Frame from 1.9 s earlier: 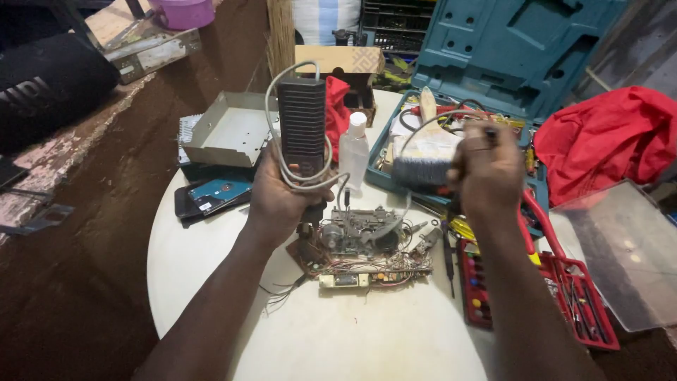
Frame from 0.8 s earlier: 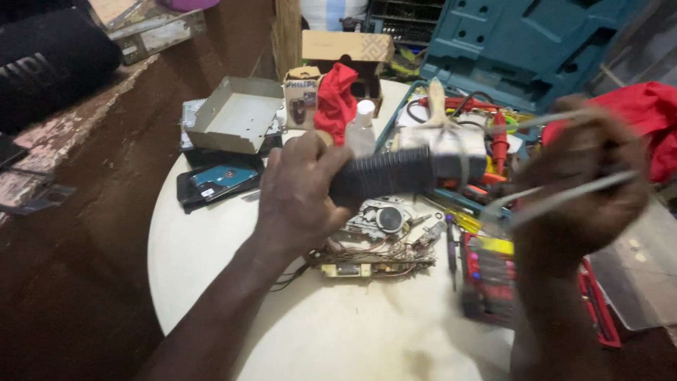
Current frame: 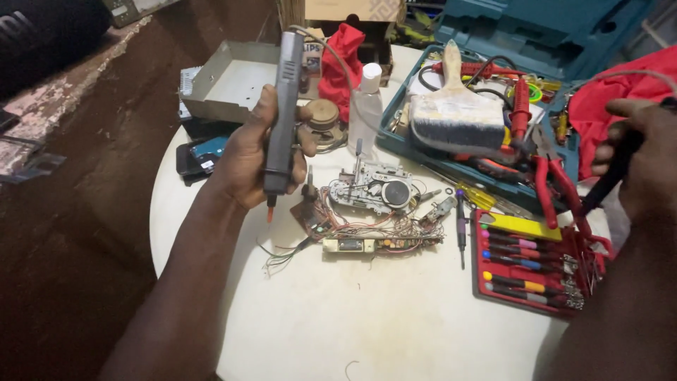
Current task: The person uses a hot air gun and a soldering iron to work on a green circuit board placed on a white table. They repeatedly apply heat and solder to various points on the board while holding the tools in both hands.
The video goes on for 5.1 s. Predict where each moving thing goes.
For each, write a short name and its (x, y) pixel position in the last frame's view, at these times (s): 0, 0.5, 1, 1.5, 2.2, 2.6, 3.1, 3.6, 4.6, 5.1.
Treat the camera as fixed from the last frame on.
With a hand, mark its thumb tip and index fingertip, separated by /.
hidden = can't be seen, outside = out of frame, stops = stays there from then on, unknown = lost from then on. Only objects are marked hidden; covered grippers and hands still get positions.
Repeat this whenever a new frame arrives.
black handheld tester with orange buttons: (284, 116) (290, 121) (304, 130) (309, 137) (327, 147) (324, 145) (319, 145) (307, 143) (315, 146) (312, 148)
black ribbed probe with red tip: (622, 161) (429, 217) (412, 234) (409, 228) (408, 215) (406, 219) (410, 218) (386, 266) (445, 235) (372, 257)
green circuit board with wires: (379, 242) (371, 245) (365, 248) (363, 241) (376, 241) (378, 243) (377, 243) (356, 266) (367, 272) (347, 272)
left hand: (266, 93)/(309, 120) (296, 116)/(307, 118) (333, 151)/(321, 130) (306, 141)/(337, 126) (324, 136)/(342, 131) (318, 132)/(340, 137) (311, 129)/(336, 134) (296, 124)/(328, 128) (305, 127)/(332, 132) (301, 130)/(330, 128)
right hand: (633, 113)/(607, 109) (414, 247)/(410, 231) (402, 259)/(398, 237) (393, 252)/(393, 236) (389, 241)/(390, 231) (390, 240)/(392, 231) (388, 246)/(389, 234) (389, 295)/(393, 277) (423, 218)/(441, 232) (358, 282)/(368, 263)

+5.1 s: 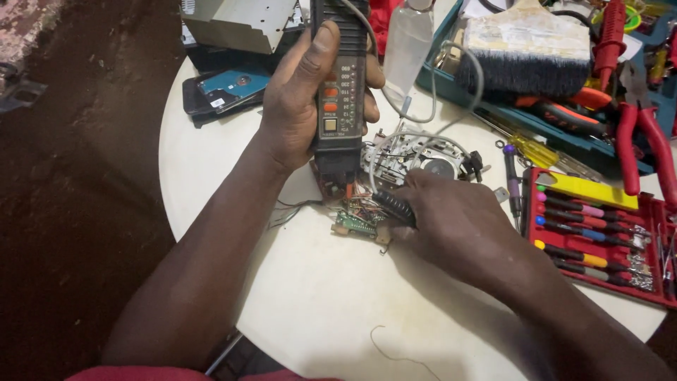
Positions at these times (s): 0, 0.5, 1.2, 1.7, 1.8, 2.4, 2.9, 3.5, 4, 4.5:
black handheld tester with orange buttons: (340, 70) (341, 69) (347, 76) (351, 81) (350, 84) (336, 83) (310, 80) (317, 86) (324, 93) (326, 90)
black ribbed probe with red tip: (400, 208) (393, 203) (465, 188) (444, 181) (442, 186) (458, 153) (449, 161) (447, 160) (447, 158) (444, 154)
green circuit board with wires: (372, 224) (370, 223) (377, 203) stops
left hand: (327, 39)/(362, 44) (330, 41)/(362, 48) (337, 44)/(372, 62) (344, 50)/(376, 70) (343, 54)/(373, 70) (287, 70)/(369, 69) (240, 56)/(346, 83) (248, 57)/(353, 82) (256, 63)/(364, 79) (262, 59)/(363, 77)
right hand: (384, 235)/(395, 215) (380, 233)/(390, 209) (472, 164)/(441, 206) (402, 202)/(391, 211) (396, 217)/(397, 211) (418, 166)/(408, 184) (407, 171)/(403, 184) (404, 168)/(406, 183) (403, 163)/(411, 198) (400, 161)/(405, 194)

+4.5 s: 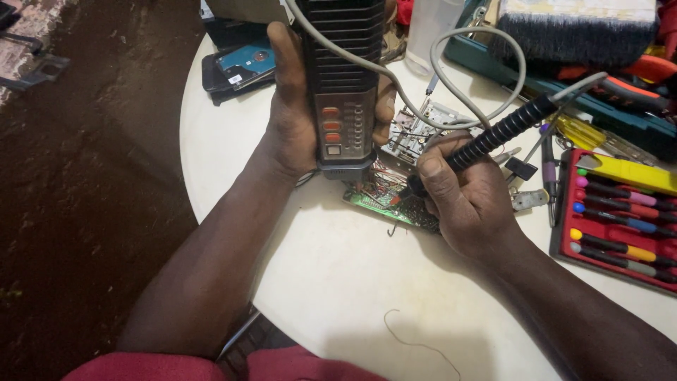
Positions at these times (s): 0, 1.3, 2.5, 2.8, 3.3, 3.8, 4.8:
left hand: (271, 41)/(387, 60) (273, 35)/(382, 57) (274, 32)/(378, 65) stops
right hand: (426, 156)/(430, 191) (422, 153)/(428, 189) (420, 154)/(423, 183) (419, 154)/(420, 179) (426, 152)/(423, 170) (427, 151)/(433, 185) (422, 148)/(425, 181)

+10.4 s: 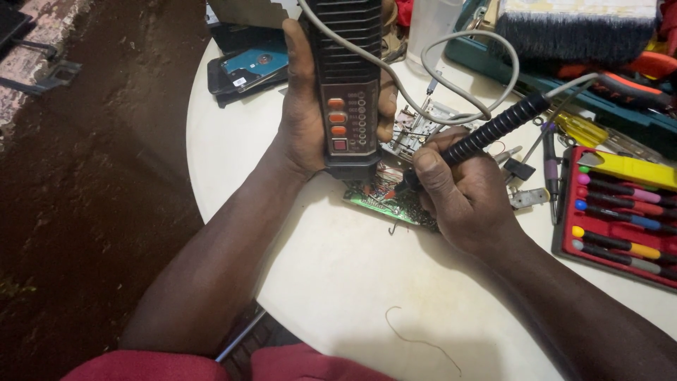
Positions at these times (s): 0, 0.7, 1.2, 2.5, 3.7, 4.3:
left hand: (285, 37)/(380, 71) (285, 36)/(379, 68) (286, 36)/(380, 69) (282, 36)/(391, 33) (286, 34)/(381, 65) (286, 36)/(380, 69)

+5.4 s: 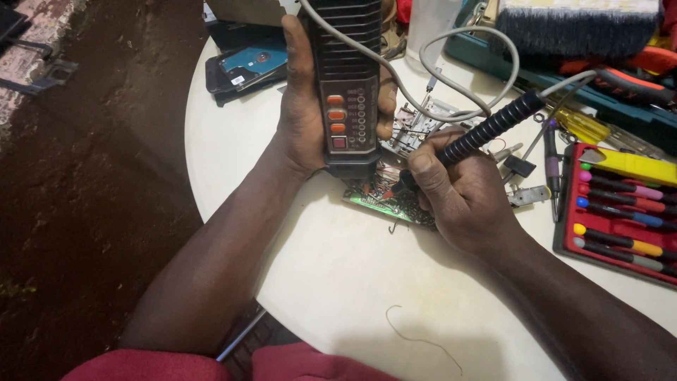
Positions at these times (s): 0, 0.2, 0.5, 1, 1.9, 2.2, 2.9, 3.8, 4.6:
left hand: (283, 32)/(383, 57) (282, 33)/(390, 37) (283, 31)/(381, 65) (284, 32)/(384, 59) (287, 30)/(394, 20) (291, 32)/(391, 41) (287, 32)/(393, 26) (284, 37)/(395, 15) (282, 37)/(394, 28)
right hand: (415, 151)/(424, 191) (414, 153)/(422, 187) (412, 154)/(420, 187) (411, 154)/(416, 184) (413, 154)/(421, 186) (414, 155)/(422, 188) (412, 157)/(419, 186) (408, 158)/(410, 181) (406, 158)/(412, 185)

